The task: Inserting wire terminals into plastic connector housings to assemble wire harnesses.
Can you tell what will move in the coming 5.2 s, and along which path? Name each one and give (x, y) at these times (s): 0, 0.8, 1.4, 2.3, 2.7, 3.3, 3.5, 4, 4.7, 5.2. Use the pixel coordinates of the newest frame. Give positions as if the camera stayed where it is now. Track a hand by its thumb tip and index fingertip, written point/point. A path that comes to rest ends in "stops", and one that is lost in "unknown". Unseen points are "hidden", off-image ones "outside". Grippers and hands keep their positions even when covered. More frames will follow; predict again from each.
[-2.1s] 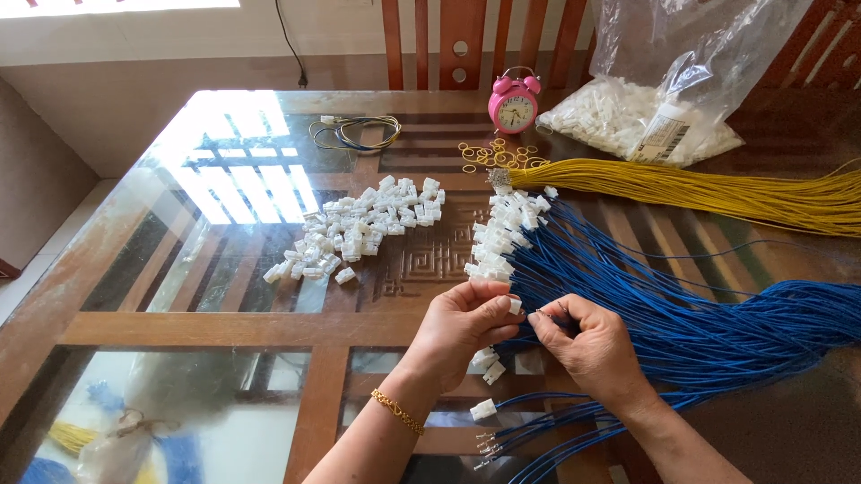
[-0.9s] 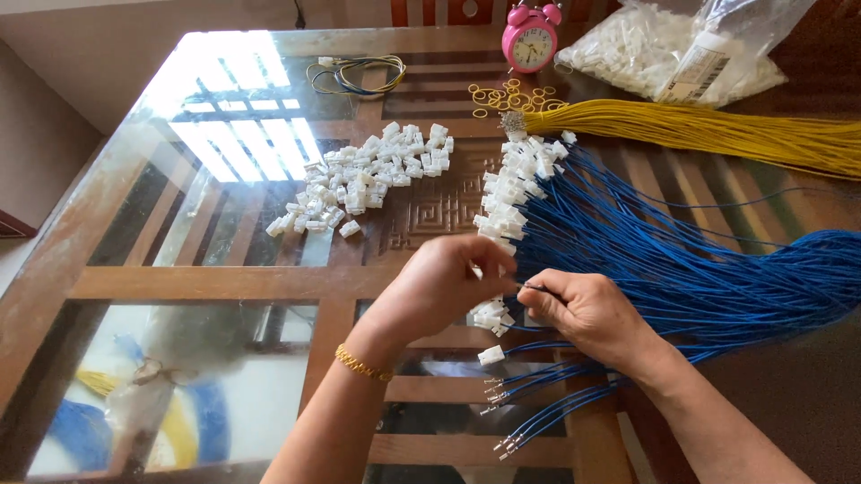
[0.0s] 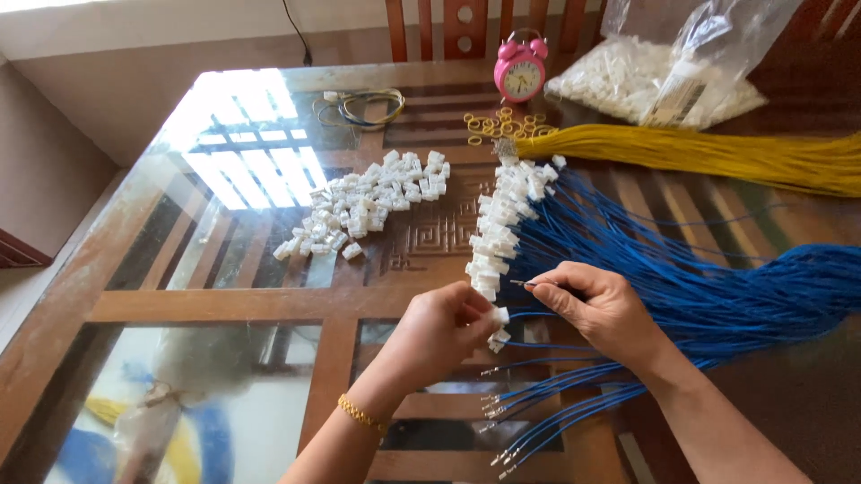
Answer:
white plastic connector housing: (499, 316) (501, 265) (506, 267) (499, 260) (496, 264) (507, 270) (507, 271) (514, 276) stops
blue wire with metal terminal: (530, 285) (541, 269) (543, 272) (560, 256) (550, 266) (541, 278) (541, 277) (536, 280) stops
left hand: (496, 325)/(489, 315) (500, 269)/(498, 253) (499, 265)/(501, 255) (502, 261)/(502, 238) (497, 261)/(499, 242) (499, 268)/(504, 250) (500, 267)/(503, 250) (511, 274)/(512, 254) stops
right hand: (535, 283)/(526, 291) (547, 269)/(543, 271) (548, 275)/(545, 278) (572, 254)/(563, 266) (558, 264)/(555, 274) (544, 275)/(539, 284) (545, 275)/(542, 286) (539, 283)/(538, 293) stops

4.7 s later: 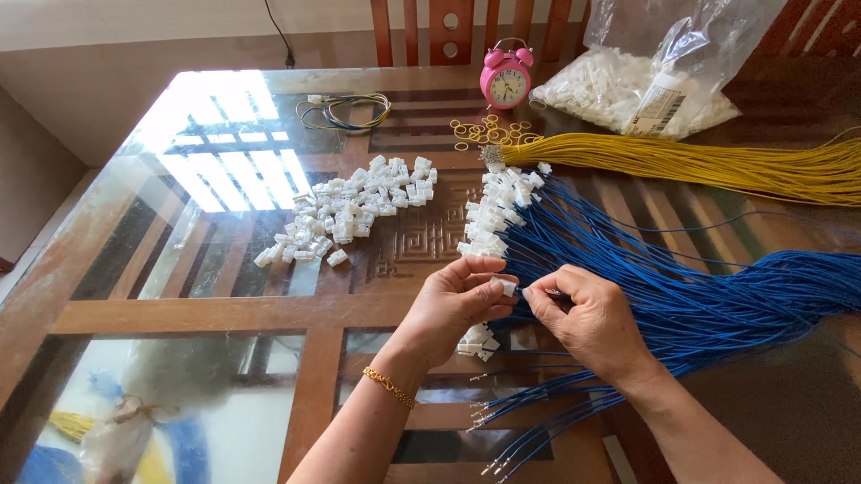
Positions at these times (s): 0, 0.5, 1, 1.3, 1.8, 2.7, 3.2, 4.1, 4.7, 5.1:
white plastic connector housing: (506, 288) (507, 288) (486, 276) (481, 276) (495, 273) hidden hidden hidden hidden hidden
blue wire with metal terminal: (525, 289) (526, 290) (515, 279) (508, 281) hidden hidden hidden hidden hidden hidden
blue wire with metal terminal: hidden hidden (567, 251) (542, 291) (546, 288) (523, 301) (533, 278) (546, 267) (523, 295) (525, 294)
left hand: (503, 284)/(503, 265) (502, 284)/(507, 265) (483, 272)/(481, 255) (484, 275)/(482, 256) (476, 300)/(468, 269) (476, 299)/(476, 295) (475, 356)/(476, 334) (470, 314)/(475, 301) (467, 322)/(461, 303) (488, 349)/(470, 304)
right hand: (529, 292)/(528, 302) (530, 291)/(529, 303) (568, 262)/(571, 265) (539, 306)/(542, 296) (545, 297)/(541, 299) (521, 307)/(526, 302) (538, 288)/(535, 284) (541, 283)/(544, 275) (521, 306)/(524, 303) (521, 303)/(520, 298)

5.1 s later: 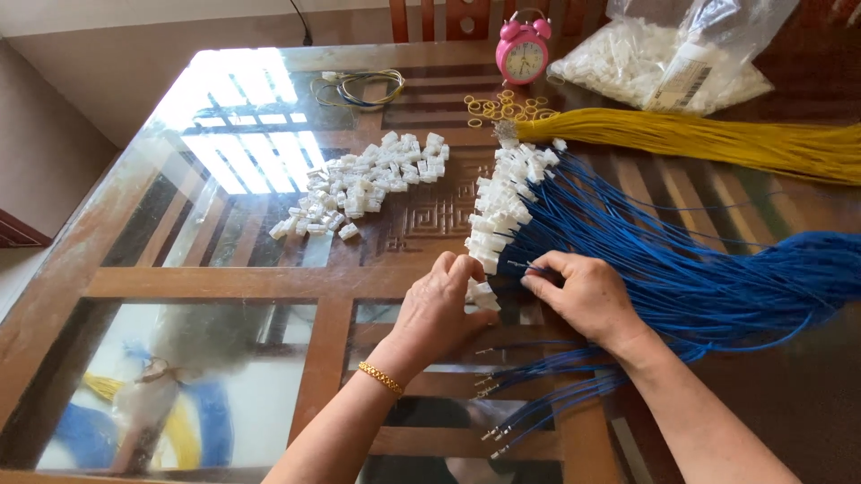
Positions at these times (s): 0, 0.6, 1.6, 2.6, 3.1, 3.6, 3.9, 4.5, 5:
white plastic connector housing: hidden hidden (502, 255) (498, 258) (502, 262) (508, 269) (509, 271) (512, 272) hidden
left hand: (494, 321)/(477, 277) (362, 238)/(358, 228) (503, 264)/(501, 243) (486, 258)/(495, 248) (489, 261)/(497, 248) (499, 268)/(501, 252) (501, 268)/(503, 251) (507, 271)/(505, 252) (444, 230)/(441, 215)
right hand: (528, 277)/(527, 272) (532, 263)/(530, 260) (537, 260)/(532, 265) (542, 257)/(537, 276) (543, 260)/(539, 279) (537, 268)/(537, 283) (534, 270)/(534, 284) (527, 274)/(526, 283) (574, 241)/(558, 238)

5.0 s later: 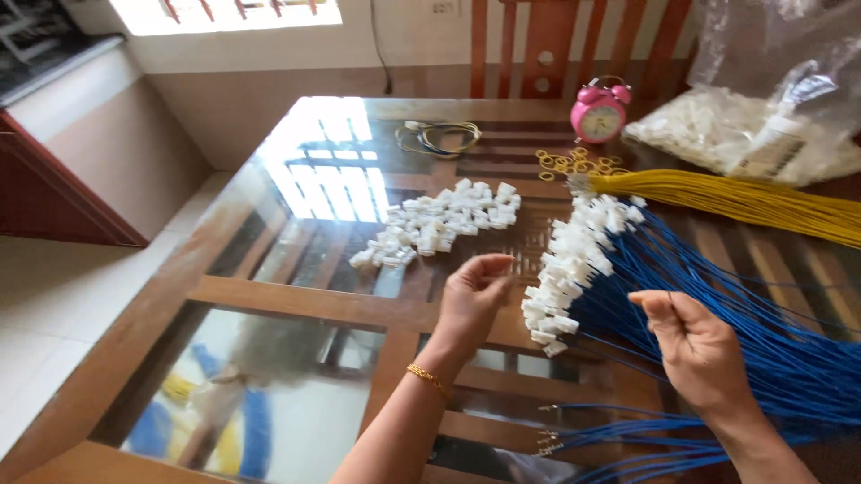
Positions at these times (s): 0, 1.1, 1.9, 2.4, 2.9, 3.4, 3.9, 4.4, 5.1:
white plastic connector housing: hidden (465, 274) (522, 296) (567, 313) (569, 319) (572, 324) (573, 327) stops
blue wire with metal terminal: (669, 298) (642, 310) (610, 316) (610, 315) (603, 326) (597, 331) stops
left hand: (516, 278)/(513, 263) (459, 301)/(454, 269) (517, 282)/(520, 265) (566, 318)/(571, 299) (562, 320)/(570, 302) (565, 324)/(573, 311) (566, 326)/(573, 314) stops
right hand: (651, 305)/(632, 299) (628, 314)/(616, 305) (612, 314)/(608, 315) (613, 314)/(608, 322) (607, 327)/(606, 331) (606, 335)/(603, 337) stops

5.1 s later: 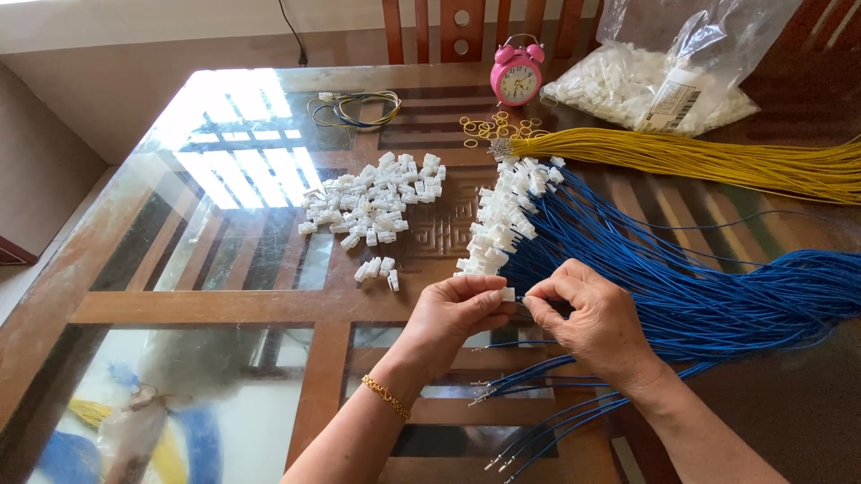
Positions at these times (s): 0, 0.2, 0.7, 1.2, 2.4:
white plastic connector housing: (507, 294) (507, 295) (503, 293) (503, 293) (494, 282)
left hand: (501, 295)/(506, 280) (500, 297)/(506, 282) (497, 295)/(503, 280) (497, 296)/(502, 282) (480, 280)/(480, 258)
right hand: (529, 298)/(530, 305) (529, 298)/(530, 305) (529, 298)/(529, 304) (535, 299)/(534, 308) (520, 345)/(519, 346)

